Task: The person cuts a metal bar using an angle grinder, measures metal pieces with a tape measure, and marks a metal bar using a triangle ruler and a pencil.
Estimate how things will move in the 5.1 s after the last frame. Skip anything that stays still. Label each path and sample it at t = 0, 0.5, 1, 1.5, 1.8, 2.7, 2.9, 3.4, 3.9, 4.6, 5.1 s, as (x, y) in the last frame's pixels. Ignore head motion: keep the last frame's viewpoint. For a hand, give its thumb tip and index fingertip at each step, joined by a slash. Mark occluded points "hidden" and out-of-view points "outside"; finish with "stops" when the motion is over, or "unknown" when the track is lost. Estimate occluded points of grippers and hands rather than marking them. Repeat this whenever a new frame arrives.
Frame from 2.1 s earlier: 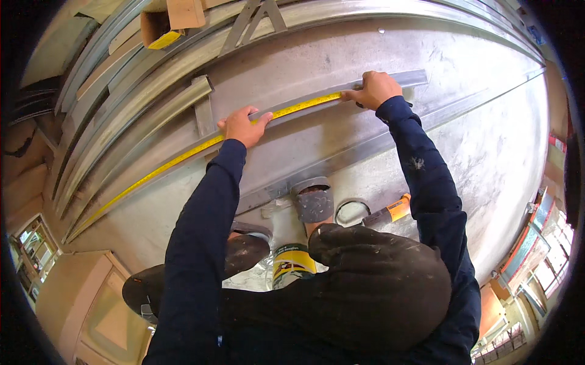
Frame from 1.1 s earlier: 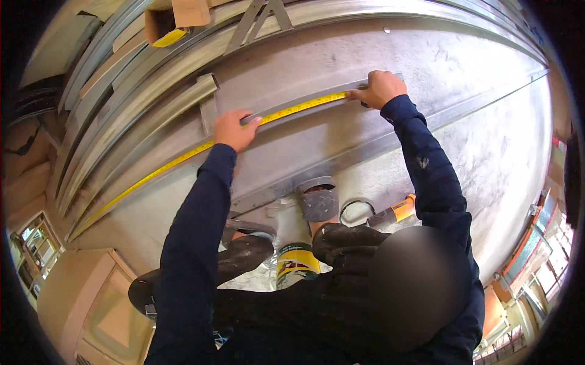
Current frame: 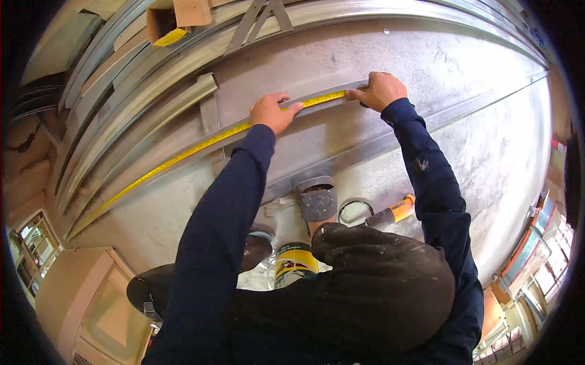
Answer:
yellow and black tape measure: (364, 95) (365, 96) (371, 98) (371, 98) (371, 98) (371, 98) (371, 98) (371, 98) (364, 104) (389, 116) (395, 125)
left hand: (299, 105)/(286, 98) (304, 104)/(291, 103) (304, 104)/(288, 102) (305, 104)/(289, 101) (304, 105)/(288, 101) (304, 104)/(290, 102) (304, 104)/(291, 102) (303, 105)/(289, 103) (300, 107)/(285, 100) (279, 147)/(266, 139) (266, 170)/(264, 168)
right hand: (350, 94)/(374, 89) (356, 92)/(370, 82) (322, 114)/(323, 108) (317, 108)/(317, 104) (316, 109)/(318, 105) (318, 106)/(318, 104) (317, 106)/(318, 103) (329, 113)/(323, 108) (364, 109)/(365, 92) (383, 119)/(384, 110) (389, 125)/(391, 118)

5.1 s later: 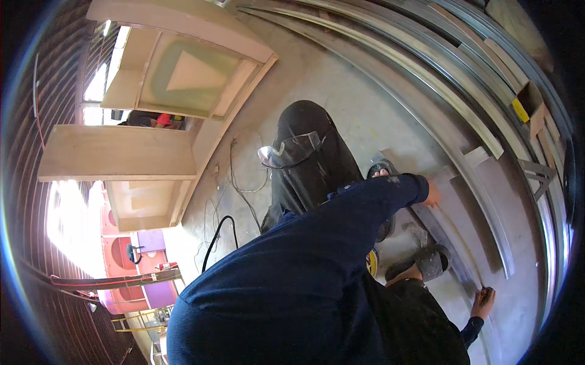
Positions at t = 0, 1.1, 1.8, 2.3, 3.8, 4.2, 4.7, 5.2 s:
yellow and black tape measure: (483, 295) (454, 310) (455, 311) hidden (464, 315) stops
gray metal triangle ruler: (538, 176) (538, 176) (535, 178) (502, 210) (489, 228) stops
left hand: (429, 207)/(429, 204) (465, 190)/(472, 179) (508, 170)/(511, 164) (472, 206)/(471, 197) (456, 223)/(456, 210) stops
right hand: (479, 291)/(484, 290) (449, 302)/(457, 310) (454, 309)/(463, 313) (467, 293)/(478, 295) (468, 253)/(472, 252) (468, 252)/(472, 253) (466, 249)/(469, 251) (474, 246)/(477, 248)

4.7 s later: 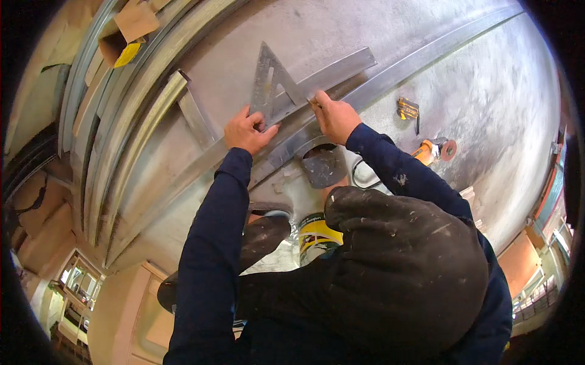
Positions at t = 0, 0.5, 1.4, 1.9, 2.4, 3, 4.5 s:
long rectangular metal bar: (223, 150) (223, 150) (215, 139) (213, 136) (210, 137) (210, 138) (212, 144)
gray metal triangle ruler: (273, 87) (277, 84) (259, 85) (254, 67) (257, 66) (259, 65) (261, 81)
short yellow pencil: (313, 101) (307, 88) (317, 57) (323, 37) (322, 100) (304, 80) (316, 56)
left hand: (275, 126)/(257, 131) (278, 124)/(260, 128) (263, 128)/(246, 118) (254, 110)/(241, 103) (259, 106)/(244, 100) (258, 108)/(245, 100) (260, 119)/(248, 111)
right hand: (314, 107)/(317, 101) (310, 95)/(314, 88) (319, 79)/(316, 60) (321, 60)/(316, 43) (324, 112)/(317, 103) (307, 85)/(304, 76) (326, 68)/(317, 59)

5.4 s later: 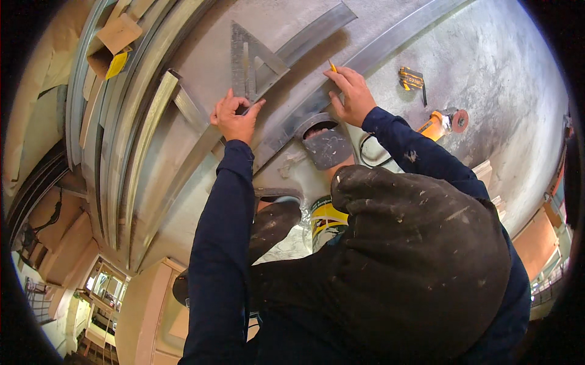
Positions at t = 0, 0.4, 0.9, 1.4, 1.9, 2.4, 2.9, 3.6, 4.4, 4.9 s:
gray metal triangle ruler: (254, 64) (255, 63) (255, 63) (254, 64) (256, 62) (245, 73) (242, 57) (244, 56) (244, 56) (242, 64)
short yellow pencil: (333, 67) (313, 71) (299, 69) (291, 66) (298, 48) (305, 29) (313, 10) (313, 83) (279, 50) (292, 19)
left hand: (262, 103)/(248, 107) (261, 103)/(249, 106) (260, 105)/(249, 106) (261, 103)/(248, 107) (261, 103)/(248, 106) (253, 113)/(241, 114) (249, 101)/(240, 103) (254, 98)/(241, 100) (250, 98)/(241, 100) (251, 107)/(241, 108)
right hand: (335, 93)/(328, 72) (320, 86)/(311, 79) (306, 78)/(301, 66) (295, 69)/(289, 63) (307, 57)/(301, 50) (309, 51)/(303, 33) (316, 44)/(308, 22) (320, 101)/(313, 91) (290, 52)/(283, 48) (309, 37)/(295, 29)

